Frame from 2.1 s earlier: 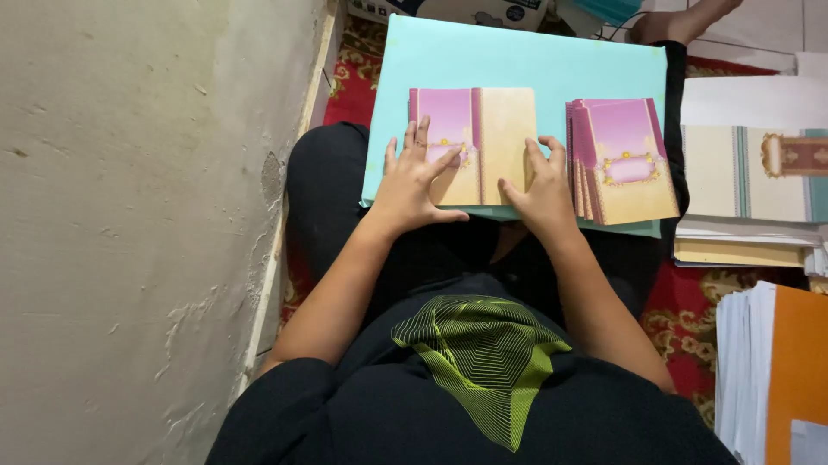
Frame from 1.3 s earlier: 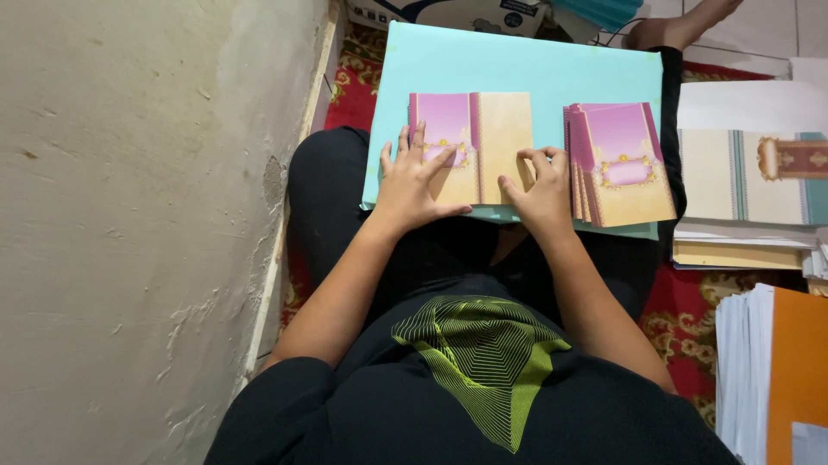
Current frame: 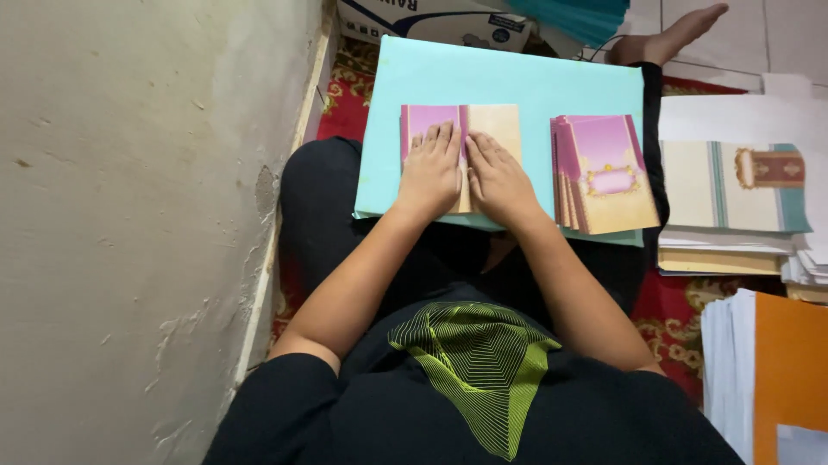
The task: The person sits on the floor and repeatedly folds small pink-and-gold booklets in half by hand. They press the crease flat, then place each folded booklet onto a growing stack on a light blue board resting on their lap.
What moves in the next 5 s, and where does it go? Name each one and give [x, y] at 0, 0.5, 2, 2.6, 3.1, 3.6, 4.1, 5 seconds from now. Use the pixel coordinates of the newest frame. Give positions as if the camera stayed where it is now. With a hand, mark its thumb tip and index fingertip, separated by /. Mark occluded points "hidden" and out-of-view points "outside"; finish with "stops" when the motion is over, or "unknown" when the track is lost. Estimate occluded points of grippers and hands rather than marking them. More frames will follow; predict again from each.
pink-and-gold booklet: [611, 173] [611, 173] [611, 173] [611, 173] [613, 177] [543, 172] [485, 165] [467, 160]
left hand: [459, 163]/[459, 129] [464, 171]/[463, 135] [471, 195]/[474, 160] [471, 185]/[474, 150] [473, 186]/[476, 151] [524, 221]/[502, 179] [459, 179]/[454, 169] [413, 165]/[397, 134]
right hand: [469, 173]/[467, 139] [471, 163]/[469, 132] [484, 179]/[478, 145] [481, 207]/[491, 170] [587, 200]/[654, 184] [557, 198]/[567, 199] [530, 202]/[535, 204] [500, 186]/[512, 169]

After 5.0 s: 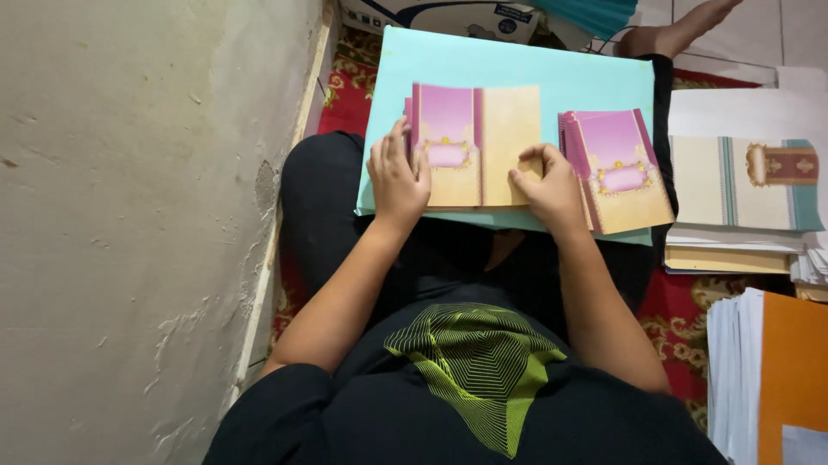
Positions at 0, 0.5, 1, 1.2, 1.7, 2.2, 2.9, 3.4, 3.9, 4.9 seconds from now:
pink-and-gold booklet: [477, 147] [473, 154] [471, 153] [469, 154] [468, 155] [469, 155] [463, 161] [465, 157] [492, 163] [492, 163]
left hand: [422, 150]/[407, 118] [464, 222]/[444, 150] [461, 221]/[441, 148] [462, 220]/[442, 146] [459, 218]/[443, 152] [459, 223]/[445, 151] [467, 155]/[471, 124] [472, 129]/[474, 100] [420, 110]/[403, 75] [408, 139]/[392, 126]
right hand: [510, 175]/[523, 159] [503, 177]/[518, 155] [495, 185]/[516, 160] [489, 186]/[506, 161] [480, 179]/[469, 154] [479, 155]/[472, 120] [472, 161]/[474, 125] [470, 196]/[471, 157] [562, 171]/[563, 138] [629, 187]/[622, 166]

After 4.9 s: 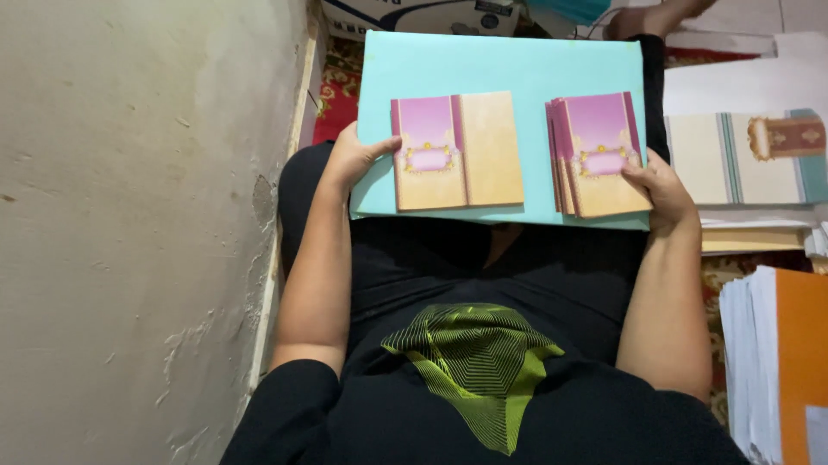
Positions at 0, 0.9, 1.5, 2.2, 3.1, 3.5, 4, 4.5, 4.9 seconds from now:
light blue board: [502, 128] [522, 118] [493, 145] [475, 184] [468, 184] stops
pink-and-gold booklet: [604, 154] [604, 154] [604, 154] [604, 154] [604, 154] [571, 203] [566, 205] [490, 244] [543, 197]
stack of pink-and-gold booklets: [598, 155] [637, 154] [600, 169] [578, 208] [568, 207] stops
left hand: [398, 143]/[383, 132] [400, 137]/[375, 116] [380, 172]/[359, 161] [367, 209]/[350, 196] [472, 324]/[458, 290] [465, 300]/[470, 293] [470, 318]/[451, 313] [450, 277]/[452, 256] [424, 254]/[426, 234]
right hand: [627, 170]/[619, 150] [673, 177]/[668, 143] [634, 184]/[625, 156] [609, 221]/[599, 197] [608, 224]/[648, 198] [565, 237]/[623, 200] [571, 232]/[632, 213] [559, 237]/[563, 202] [592, 211]/[617, 179]

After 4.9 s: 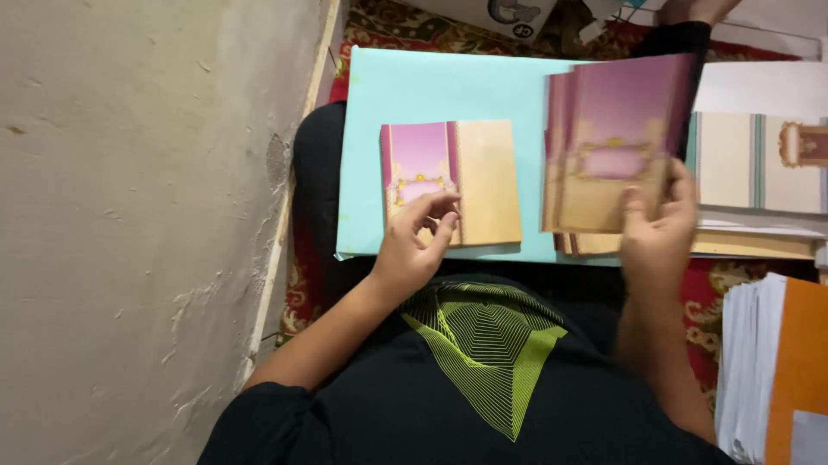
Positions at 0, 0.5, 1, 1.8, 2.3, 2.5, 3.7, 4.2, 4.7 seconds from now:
pink-and-gold booklet: [621, 147] [617, 154] [466, 198] [467, 182] [460, 183] [461, 183] [451, 186] stops
left hand: [456, 217]/[460, 196] [460, 223]/[463, 213] [460, 221]/[449, 220] [441, 220]/[425, 172] [445, 256]/[439, 185] [443, 257]/[439, 184] [460, 220]/[456, 175] [448, 161]/[448, 125] [446, 162]/[446, 125]
right hand: [629, 192]/[661, 162] [630, 206]/[640, 193] [496, 236]/[475, 220] [513, 219]/[516, 200] [512, 215]/[517, 190] [491, 226]/[515, 197] [474, 196]/[463, 147] [462, 216]/[464, 172] [459, 193]/[459, 150]

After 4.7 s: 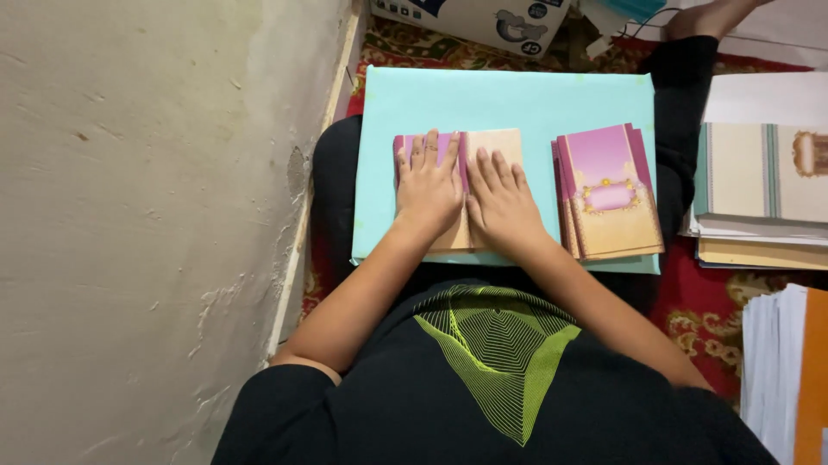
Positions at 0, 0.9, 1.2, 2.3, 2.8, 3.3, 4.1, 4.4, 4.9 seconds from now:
pink-and-gold booklet: [462, 190] [465, 162] [467, 167] [469, 167] [459, 169] [459, 169] [459, 169] [459, 169] hidden
pink-and-gold booklet: [611, 190] [611, 190] [611, 190] [611, 190] [624, 181] [631, 176] [508, 163] [495, 176] [472, 166]
left hand: [456, 173]/[456, 137] [457, 130]/[462, 105] [459, 135]/[462, 108] [480, 193]/[481, 154] [480, 193]/[482, 156] [481, 194]/[478, 159] [485, 194]/[478, 195] [477, 190]/[472, 189] [419, 177]/[401, 146]
right hand: [469, 203]/[469, 161] [476, 212]/[456, 187] [472, 226]/[461, 191] [564, 212]/[604, 180] [591, 216]/[672, 174] [656, 203]/[687, 176] [546, 194]/[548, 196] [547, 190]/[516, 199] [514, 196]/[522, 174]

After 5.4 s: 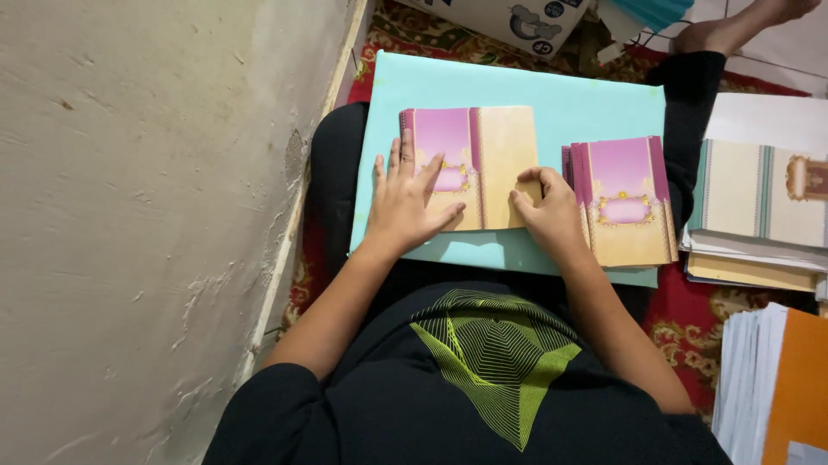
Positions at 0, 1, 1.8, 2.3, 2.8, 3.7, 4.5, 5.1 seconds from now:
left hand: [465, 206]/[441, 159] [464, 213]/[439, 155] [460, 164]/[457, 135] [469, 167]/[468, 130] [474, 153]/[474, 117] [474, 151]/[475, 117] [488, 142]/[477, 101] [479, 156]/[469, 119]
right hand: [513, 198]/[521, 185] [485, 190]/[472, 152] [482, 177]/[480, 156] [480, 178]/[478, 155] [484, 183]/[491, 146] [481, 198]/[493, 158] [492, 166]/[504, 130] [494, 173]/[500, 134]

